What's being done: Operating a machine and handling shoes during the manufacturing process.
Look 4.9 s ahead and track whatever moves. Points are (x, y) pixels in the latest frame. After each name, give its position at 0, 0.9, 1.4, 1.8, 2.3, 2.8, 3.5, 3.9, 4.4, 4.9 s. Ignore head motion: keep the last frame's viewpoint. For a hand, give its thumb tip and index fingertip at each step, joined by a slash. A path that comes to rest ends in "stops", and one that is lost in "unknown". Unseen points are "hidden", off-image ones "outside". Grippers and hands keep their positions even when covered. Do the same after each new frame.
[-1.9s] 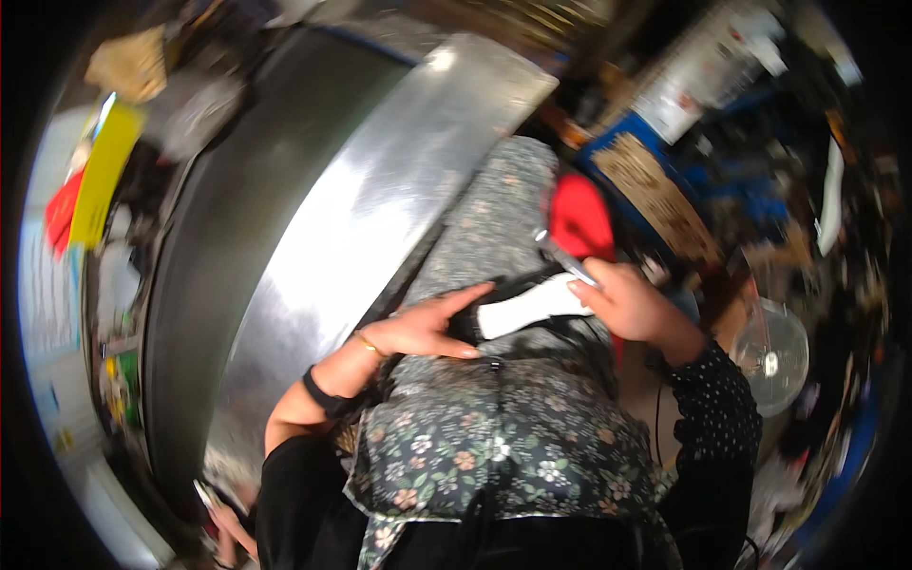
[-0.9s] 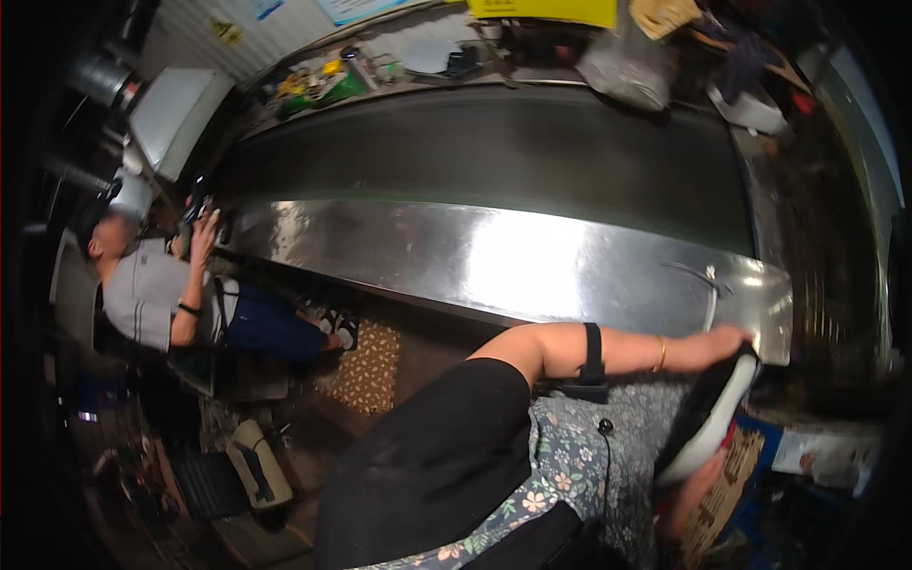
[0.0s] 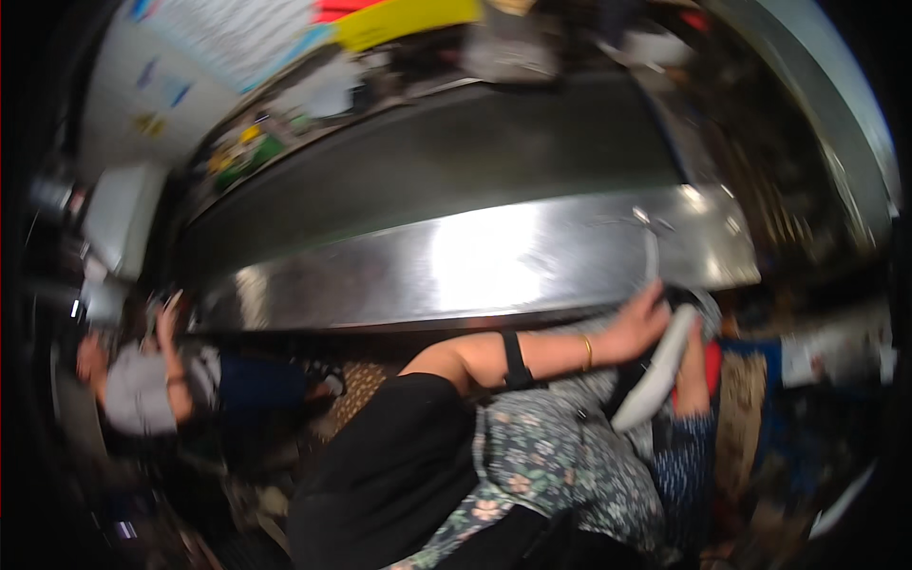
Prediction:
black shoe with white insole: (657, 362) (410, 258) (417, 251) stops
black shoe with white insole: hidden hidden hidden hidden hidden hidden (810, 402) (706, 456) (675, 411) (758, 224)
left hand: (662, 315)/(656, 290) (400, 264)/(388, 254) (347, 281)/(329, 285) (296, 292)/(276, 310) (376, 263)/(356, 262) (389, 199)/(378, 184) (684, 317)/(700, 295) (696, 444)/(712, 417) (442, 269)/(420, 237) (431, 274)/(411, 277)
right hand: (688, 321)/(671, 305) (641, 306)/(637, 299) (641, 310)/(637, 302) (642, 309)/(638, 301) (645, 317)/(640, 308) (837, 416)/(843, 411) (736, 431)/(789, 439) (713, 453)/(710, 413) (721, 465)/(728, 439) (733, 237)/(735, 225)

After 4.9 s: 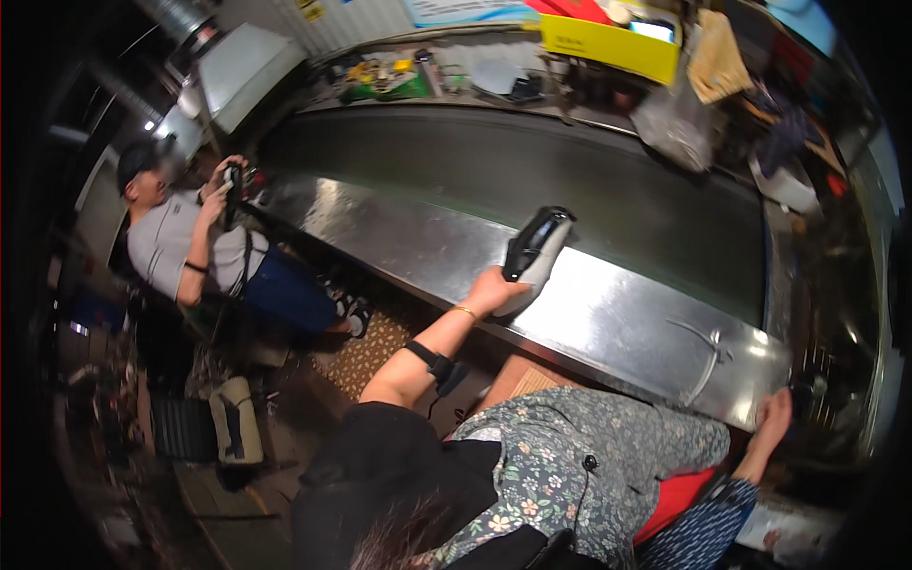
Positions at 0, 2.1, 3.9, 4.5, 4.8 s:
black shoe with white insole: (533, 259) (576, 280) hidden (559, 284) (586, 308)
black shoe with white insole: (801, 398) (816, 373) stops
left hand: (528, 287)/(506, 278) (574, 323)/(546, 311) unknown
right hand: (774, 398)/(781, 388) (691, 418)/(692, 410) stops

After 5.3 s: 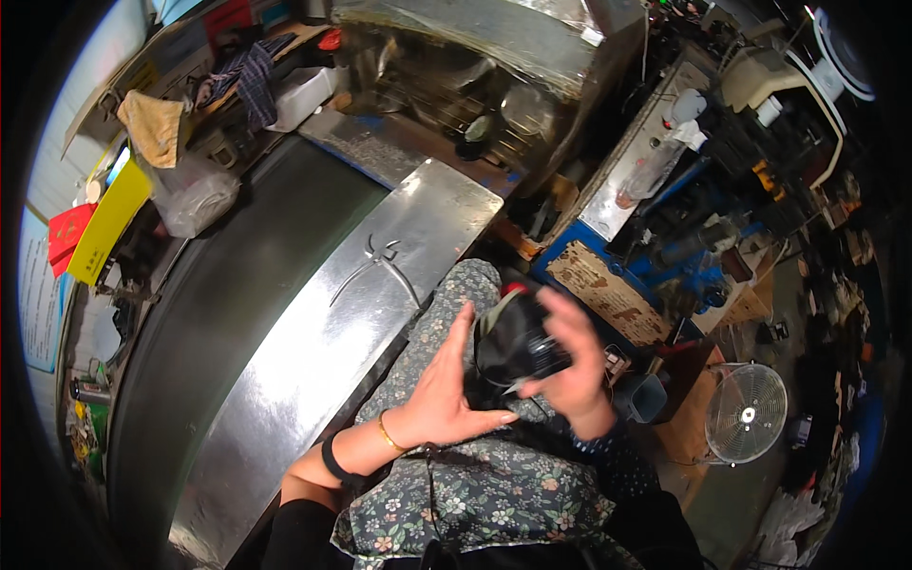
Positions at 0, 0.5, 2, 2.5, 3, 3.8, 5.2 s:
black shoe with white insole: (516, 342) (513, 389) (492, 332) (526, 358) (480, 334) (447, 349) (478, 343)
left hand: (511, 420)/(468, 319) (499, 414)/(514, 338) (488, 366)/(477, 276) (522, 390)/(519, 323) (485, 362)/(463, 301) (431, 296)/(405, 272) (360, 356)/(340, 334)
right hand: (528, 383)/(550, 314) (531, 403)/(510, 366) (526, 341)/(510, 315) (552, 365)/(546, 344) (492, 342)/(495, 306) (446, 340)/(462, 309) (484, 336)/(498, 303)

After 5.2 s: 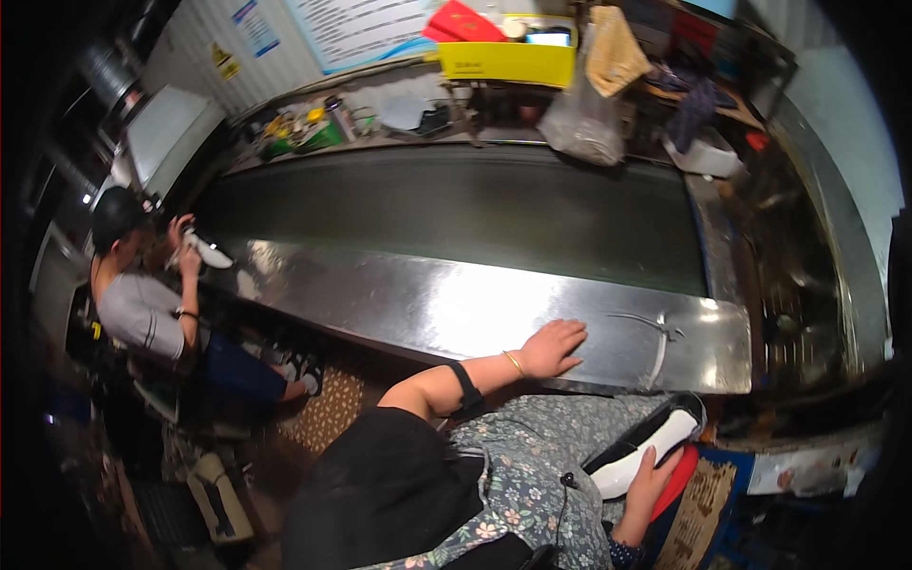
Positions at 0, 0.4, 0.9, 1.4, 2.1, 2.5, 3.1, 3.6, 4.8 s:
black shoe with white insole: (641, 449) (647, 439) (647, 440) (647, 442) (647, 442) (647, 447) (637, 445) (656, 497) (650, 467)
black shoe with white insole: (208, 249) (208, 249) (208, 249) (208, 249) (208, 249) (208, 249) (208, 249) (208, 249) (502, 295)
left hand: (576, 361)/(584, 334) (584, 362)/(590, 334) (584, 361)/(590, 333) (584, 360)/(590, 332) (584, 361)/(589, 332) (580, 363)/(588, 336) (661, 384)/(672, 406) (648, 510)/(687, 469) (561, 287)/(545, 258)
right hand: (653, 450)/(679, 443) (655, 444)/(685, 431) (655, 443)/(686, 432) (655, 445)/(684, 433) (655, 444)/(684, 431) (650, 449)/(684, 439) (626, 466)/(665, 437) (652, 513)/(682, 496) (686, 485)/(707, 456)

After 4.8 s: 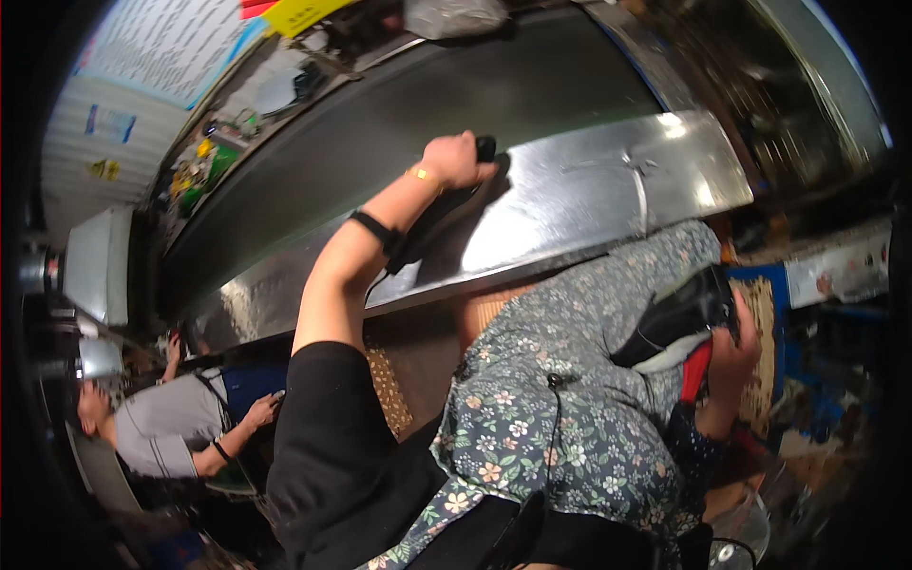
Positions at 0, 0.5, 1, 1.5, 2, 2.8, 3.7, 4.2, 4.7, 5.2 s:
black shoe with white insole: (675, 322) (682, 344) (666, 326) (675, 339) (683, 404) (676, 384) (656, 279) (830, 348) hidden hidden
black shoe with white insole: (439, 207) (572, 180) (568, 178) (575, 173) (564, 182) stops
left hand: (494, 169)/(464, 149) (581, 147)/(564, 117) (551, 242)/(519, 189) (566, 230)/(536, 179) (664, 420)/(705, 377) (662, 419)/(689, 415) (653, 196)/(663, 212) (643, 320)/(655, 300) (631, 329)/(642, 326) (633, 331)/(643, 327)
right hand: (723, 331)/(733, 290) (699, 360)/(729, 333) (676, 335)/(704, 299) (683, 352)/(711, 317) (672, 424)/(707, 397) (675, 430)/(697, 406) (635, 330)/(684, 298) (805, 412)/(828, 383) unknown

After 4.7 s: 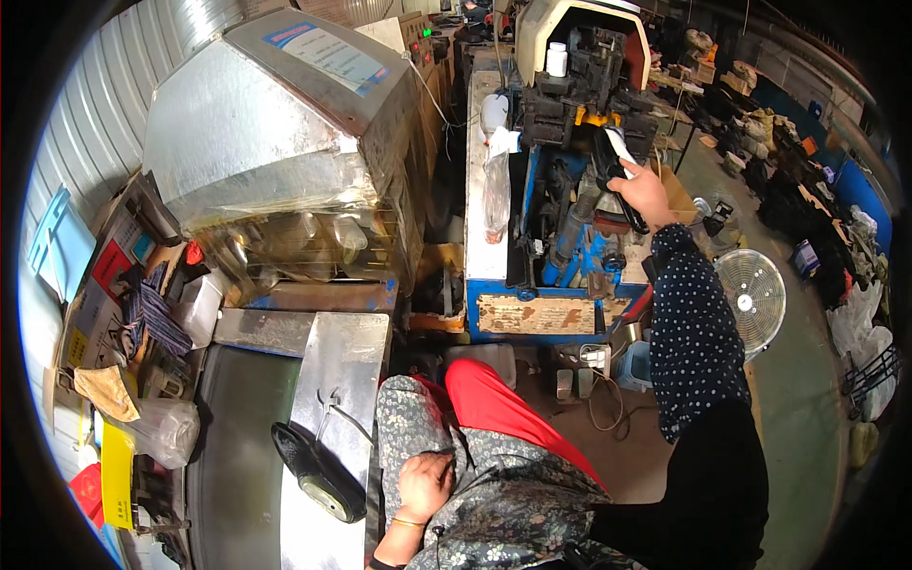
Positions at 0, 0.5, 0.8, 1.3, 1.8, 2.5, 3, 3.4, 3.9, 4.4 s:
black shoe with white insole: (620, 174) (616, 169) (611, 160) (604, 143) (608, 140) (606, 134) (607, 127) (613, 129) (607, 139) (612, 172)
right hand: (612, 186)/(622, 161) (598, 215)/(608, 177) (597, 204)/(605, 170) (591, 176)/(600, 147) (593, 163)/(601, 137) (592, 160)/(595, 137) (593, 145)/(600, 123) (599, 148)/(604, 126) (596, 169)/(605, 143) (600, 193)/(616, 160)

